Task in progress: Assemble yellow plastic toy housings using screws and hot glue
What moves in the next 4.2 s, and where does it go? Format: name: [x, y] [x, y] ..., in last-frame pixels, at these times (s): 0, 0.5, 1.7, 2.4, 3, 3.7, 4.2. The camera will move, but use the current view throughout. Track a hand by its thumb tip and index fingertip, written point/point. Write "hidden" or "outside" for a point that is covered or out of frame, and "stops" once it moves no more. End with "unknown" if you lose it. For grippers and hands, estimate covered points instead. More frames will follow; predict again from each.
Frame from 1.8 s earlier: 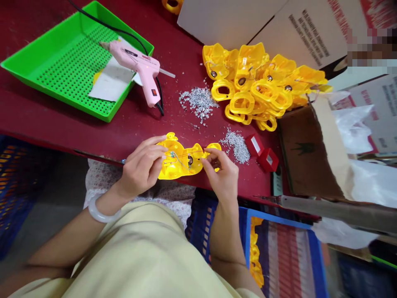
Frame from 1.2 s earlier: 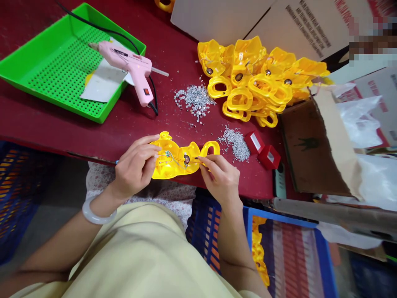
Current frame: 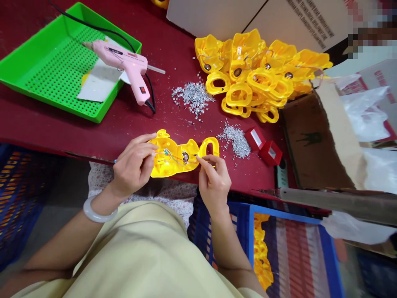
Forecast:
yellow plastic toy housing: [180, 157] [180, 157] [180, 158] [181, 158] [180, 158] [181, 155] [138, 156]
left hand: [152, 156]/[157, 157] [152, 157]/[158, 158] [153, 158]/[158, 159] [152, 159]/[159, 160] [153, 160]/[158, 161] [158, 140]/[162, 137] [160, 199]/[148, 197]
right hand: [204, 169]/[195, 159] [194, 170]/[183, 163] [195, 168]/[182, 165] [197, 172]/[186, 165] [192, 170]/[181, 165] [191, 188]/[187, 180] [186, 169]/[176, 156]

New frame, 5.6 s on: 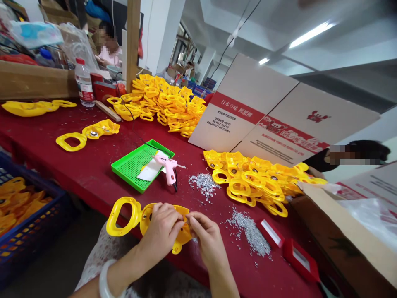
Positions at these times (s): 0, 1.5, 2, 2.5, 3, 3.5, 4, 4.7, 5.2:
yellow plastic toy housing: [151, 221] [112, 199] [111, 203] [111, 202] [111, 202] [111, 201] [110, 202] [117, 201] [118, 202]
pink hot glue gun: [167, 163] [181, 191] [181, 197] [179, 196] [180, 196] [178, 195] [175, 178] [163, 166] [163, 166]
left hand: [181, 219]/[181, 226] [141, 191]/[145, 191] [141, 193]/[144, 193] [140, 191]/[145, 192] [141, 191]/[144, 192] [142, 190]/[144, 191] [141, 190]/[144, 190] [150, 199]/[151, 203] [151, 200]/[151, 205]
right hand: [189, 219]/[186, 218] [175, 204]/[172, 207] [174, 208]/[175, 213] [173, 207]/[175, 213] [173, 207]/[178, 217] [172, 207]/[177, 217] [172, 185]/[171, 188] [168, 185]/[168, 180] [159, 200]/[161, 202]

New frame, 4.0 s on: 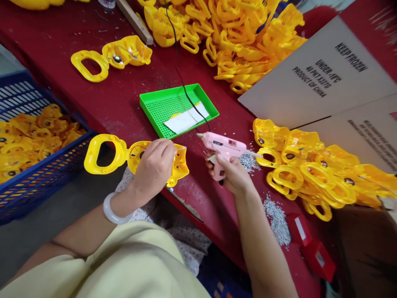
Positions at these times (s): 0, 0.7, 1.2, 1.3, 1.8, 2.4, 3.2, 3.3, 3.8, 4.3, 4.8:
yellow plastic toy housing: [138, 158] [145, 159] [146, 160] [146, 159] [145, 160] [146, 159] [147, 158] [147, 158] [149, 154] [153, 158] [139, 154]
pink hot glue gun: [222, 147] [204, 124] stops
left hand: [175, 153]/[177, 153] [186, 167]/[185, 171] [186, 167]/[184, 172] [186, 167]/[183, 172] [183, 166]/[181, 172] [184, 168]/[185, 170] [186, 185]/[190, 174] [186, 184]/[191, 174] [180, 179]/[179, 165] [138, 172]/[140, 130] [115, 154]/[117, 132]
right hand: [216, 156]/[209, 157] [213, 156]/[212, 148] [196, 170]/[196, 171] [195, 171]/[195, 173] [194, 171]/[194, 174] [193, 170]/[194, 172] [193, 171]/[191, 162] [193, 171]/[191, 162] [190, 171]/[189, 162] [198, 171]/[196, 163] [198, 171]/[197, 164]

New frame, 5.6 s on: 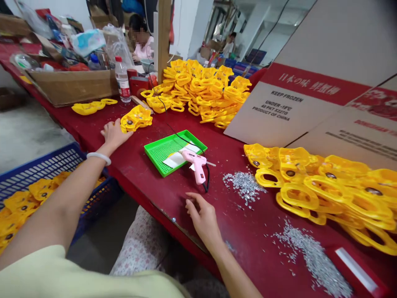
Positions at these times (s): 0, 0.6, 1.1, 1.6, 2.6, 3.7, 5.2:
yellow plastic toy housing: [129, 122] [147, 116] stops
yellow plastic toy housing: hidden hidden outside outside [223, 242] [228, 243] [218, 235]
small round black speaker: hidden hidden hidden hidden [225, 246] [235, 242] [224, 244]
right hand: [189, 200]/[185, 196] [242, 182]/[238, 175] [349, 187]/[365, 196] [394, 182]/[372, 186] [261, 255]/[254, 249] [244, 237]/[236, 239] [230, 246]/[227, 247]

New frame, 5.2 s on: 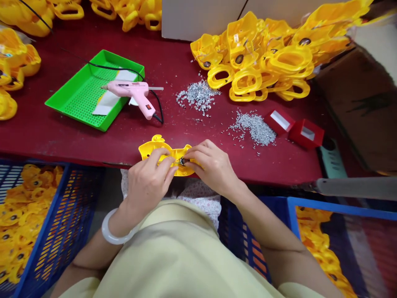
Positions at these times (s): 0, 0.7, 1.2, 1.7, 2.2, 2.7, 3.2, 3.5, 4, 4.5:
yellow plastic toy housing: [176, 158] [180, 158] [178, 158] [178, 157] [176, 156] [178, 152] [190, 152] stops
small round black speaker: [183, 161] [182, 163] [181, 161] [181, 160] [181, 160] [182, 157] [189, 153] stops
grey electric screwdriver: [363, 188] [363, 188] [363, 188] [363, 188] [363, 188] [363, 188] [363, 188] outside outside hidden
left hand: [173, 167]/[172, 163] [178, 170]/[177, 165] [177, 170]/[177, 164] [177, 168]/[176, 163] [175, 168]/[175, 164] [178, 161]/[175, 159] [191, 135]/[189, 127] [195, 118]/[194, 118] [208, 115]/[205, 121] [219, 198]/[212, 195]
right hand: [186, 160]/[185, 162] [185, 161]/[183, 164] [182, 161]/[184, 165] [182, 160]/[183, 155] [181, 161]/[185, 154] [185, 154]/[189, 139] outside [351, 179]/[373, 170] [336, 176]/[350, 168] [364, 190]/[353, 174]

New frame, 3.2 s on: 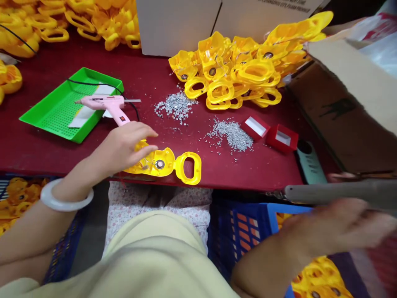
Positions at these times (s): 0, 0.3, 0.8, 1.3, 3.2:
grey electric screwdriver: [347, 195] [377, 197] [387, 207] hidden hidden
left hand: [156, 147]/[156, 139] [171, 129]/[171, 129] [178, 126]/[177, 131] [184, 209]/[182, 205] [153, 176]/[159, 149]
right hand: [349, 194]/[349, 172] [303, 185]/[321, 175] [285, 183]/[299, 175] [279, 199]/[279, 183] [274, 220]/[289, 203]

